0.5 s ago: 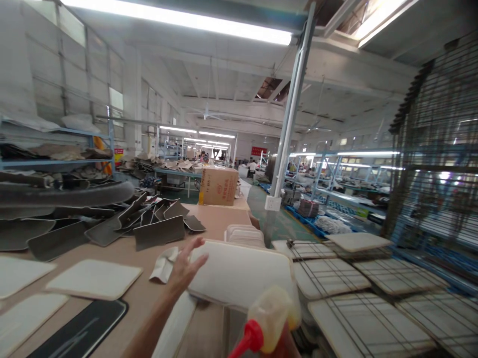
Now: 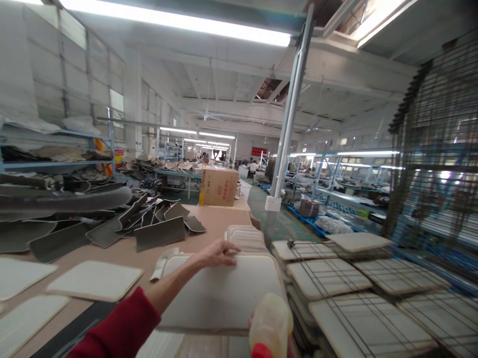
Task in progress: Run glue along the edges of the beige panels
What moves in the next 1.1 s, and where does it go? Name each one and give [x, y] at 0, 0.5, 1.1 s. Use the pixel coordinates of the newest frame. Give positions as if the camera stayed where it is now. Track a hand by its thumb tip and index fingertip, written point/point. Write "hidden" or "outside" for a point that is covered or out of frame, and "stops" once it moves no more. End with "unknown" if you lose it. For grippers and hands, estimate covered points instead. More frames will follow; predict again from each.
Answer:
beige rounded panel: [220, 293] [200, 307] [180, 329]
left hand: [236, 264]/[238, 254] [210, 271]/[218, 261] [198, 280]/[210, 279]

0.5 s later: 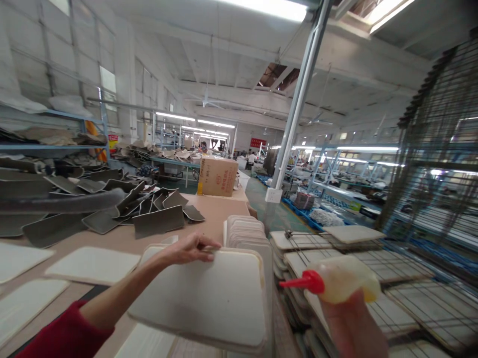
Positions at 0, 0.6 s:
beige rounded panel: [205, 296] [188, 321]
left hand: [215, 261]/[222, 251] [205, 272]/[216, 269]

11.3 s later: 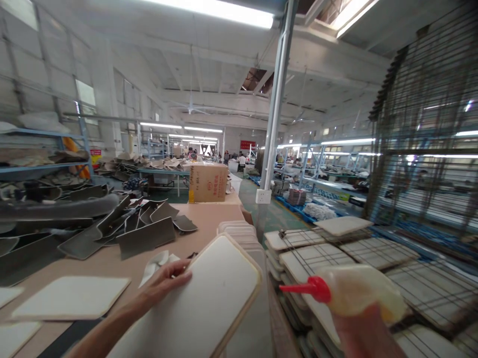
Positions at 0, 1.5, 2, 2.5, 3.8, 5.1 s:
glue squeeze bottle with red nozzle: [355, 291] [321, 288] [313, 265] [324, 293] hidden [270, 290]
beige rounded panel: [198, 308] [181, 349] outside [189, 330] [242, 320] [214, 290]
left hand: [194, 274]/[200, 273] [180, 304]/[184, 314] [181, 317]/[179, 308] [197, 283]/[197, 288] [226, 298]/[228, 274] [207, 269]/[217, 250]
right hand: [370, 295]/[360, 278] [330, 295]/[330, 271] [325, 272]/[321, 249] [330, 301]/[325, 285] unknown

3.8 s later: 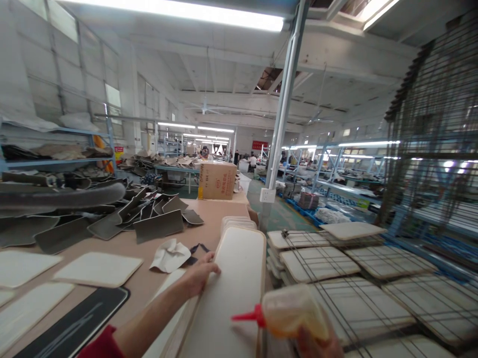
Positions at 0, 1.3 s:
beige rounded panel: [230, 293] [209, 267]
left hand: [218, 274]/[223, 257] [204, 250]/[215, 237]

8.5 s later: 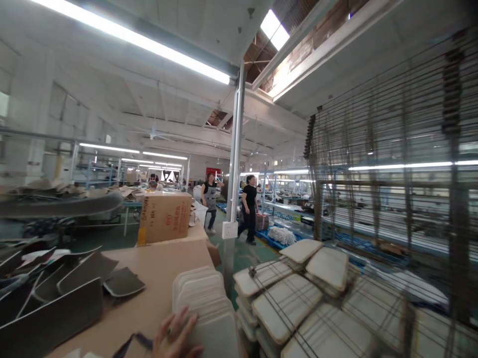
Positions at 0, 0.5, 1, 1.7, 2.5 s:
glue squeeze bottle with red nozzle: hidden hidden outside outside [350, 344]
beige rounded panel: [213, 340] outside outside outside outside
left hand: [195, 347]/[193, 322] outside outside outside outside

